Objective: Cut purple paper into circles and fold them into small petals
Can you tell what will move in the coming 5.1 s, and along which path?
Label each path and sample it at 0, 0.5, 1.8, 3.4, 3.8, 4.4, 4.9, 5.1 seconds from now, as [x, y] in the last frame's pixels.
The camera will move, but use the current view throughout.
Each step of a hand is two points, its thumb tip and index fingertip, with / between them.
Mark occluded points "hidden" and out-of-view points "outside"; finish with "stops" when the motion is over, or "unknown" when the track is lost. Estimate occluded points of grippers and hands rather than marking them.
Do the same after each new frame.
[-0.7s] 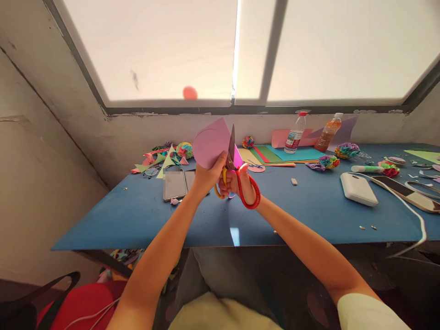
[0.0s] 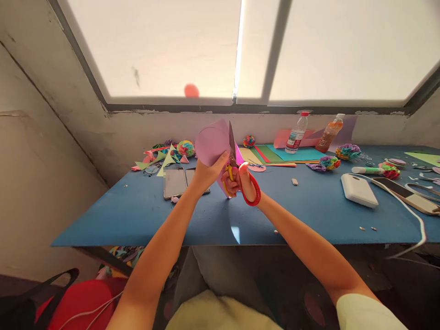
purple paper with a traced circle: [210, 145] [199, 146] [213, 146] [204, 148] [209, 150] stops
left hand: [232, 153]/[221, 164] [215, 144]/[212, 157] [227, 149]/[222, 164] [221, 145]/[217, 161] [226, 149]/[224, 171] [225, 147]/[223, 163] [223, 148]/[221, 160] [226, 148]/[224, 166]
right hand: [246, 164]/[225, 181] [238, 167]/[223, 188] [242, 161]/[223, 184] [237, 175]/[213, 184] [245, 166]/[221, 187] [240, 169]/[221, 187] [237, 170]/[212, 184] [243, 167]/[222, 188]

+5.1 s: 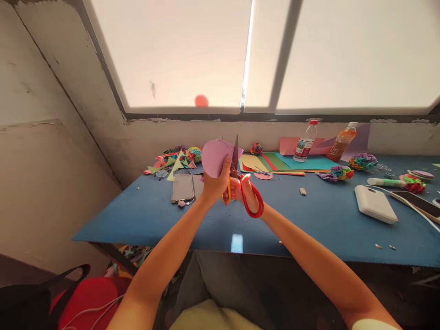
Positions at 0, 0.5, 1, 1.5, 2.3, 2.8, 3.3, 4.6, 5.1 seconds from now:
purple paper with a traced circle: [217, 158] [215, 159] [217, 158] [215, 156] [209, 154] [215, 157] [214, 159] [217, 159] [208, 155]
left hand: [231, 157]/[229, 174] [230, 157]/[228, 170] [233, 158]/[230, 167] [231, 156]/[222, 173] [221, 155]/[219, 167] [229, 158]/[226, 165] [228, 157]/[227, 166] [233, 159]/[228, 165] [224, 155]/[218, 168]

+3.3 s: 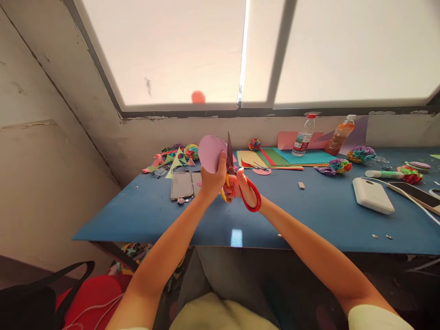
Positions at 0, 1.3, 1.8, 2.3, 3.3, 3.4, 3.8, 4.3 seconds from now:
left hand: [226, 152]/[226, 161] [231, 154]/[227, 160] [222, 150]/[217, 163] unknown
right hand: [242, 165]/[230, 188] [246, 168]/[229, 189] [239, 171]/[225, 189] [242, 171]/[219, 188] [244, 170]/[227, 188] stops

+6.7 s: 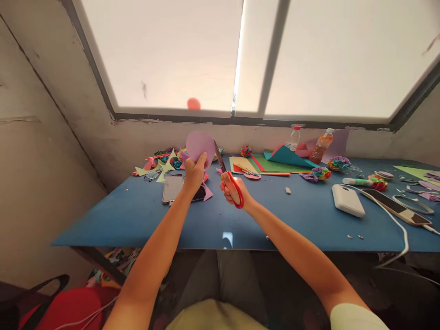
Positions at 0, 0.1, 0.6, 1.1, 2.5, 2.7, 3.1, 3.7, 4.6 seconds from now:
red and yellow scissors: [228, 180] [228, 180] [252, 167] [238, 180] [235, 192] stops
purple paper with a traced circle: [201, 148] [200, 149] [199, 147] [215, 151] hidden [249, 176] [249, 175] [249, 175] [255, 176]
purple paper with scalloped edges: [199, 182] [199, 182] [199, 182] [199, 182] [199, 182] [199, 182] [199, 182] [199, 182] [197, 163]
left hand: [206, 154]/[206, 163] [205, 153]/[205, 163] [203, 152]/[203, 158] [213, 156]/[210, 161] [222, 168]/[217, 179] [222, 168]/[218, 179] [222, 167]/[217, 179] [222, 167]/[216, 179] [200, 153]/[204, 149]
right hand: [222, 170]/[224, 188] [222, 170]/[225, 189] [249, 156]/[241, 174] [225, 187]/[237, 184] unknown

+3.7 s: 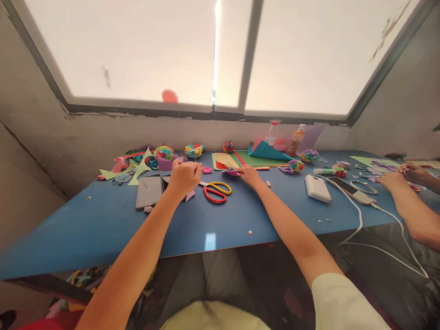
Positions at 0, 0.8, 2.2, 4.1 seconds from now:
red and yellow scissors: [212, 189] [212, 189] [212, 189] [211, 178]
purple paper with scalloped edges: [172, 168] [174, 163] [205, 193] [185, 152]
left hand: [201, 165]/[197, 178] [176, 151]/[181, 147] [215, 176]/[215, 183] [188, 157]/[182, 153]
right hand: [240, 172]/[234, 171] [241, 174]/[240, 174] [216, 181]/[213, 184] [210, 179]/[214, 171]

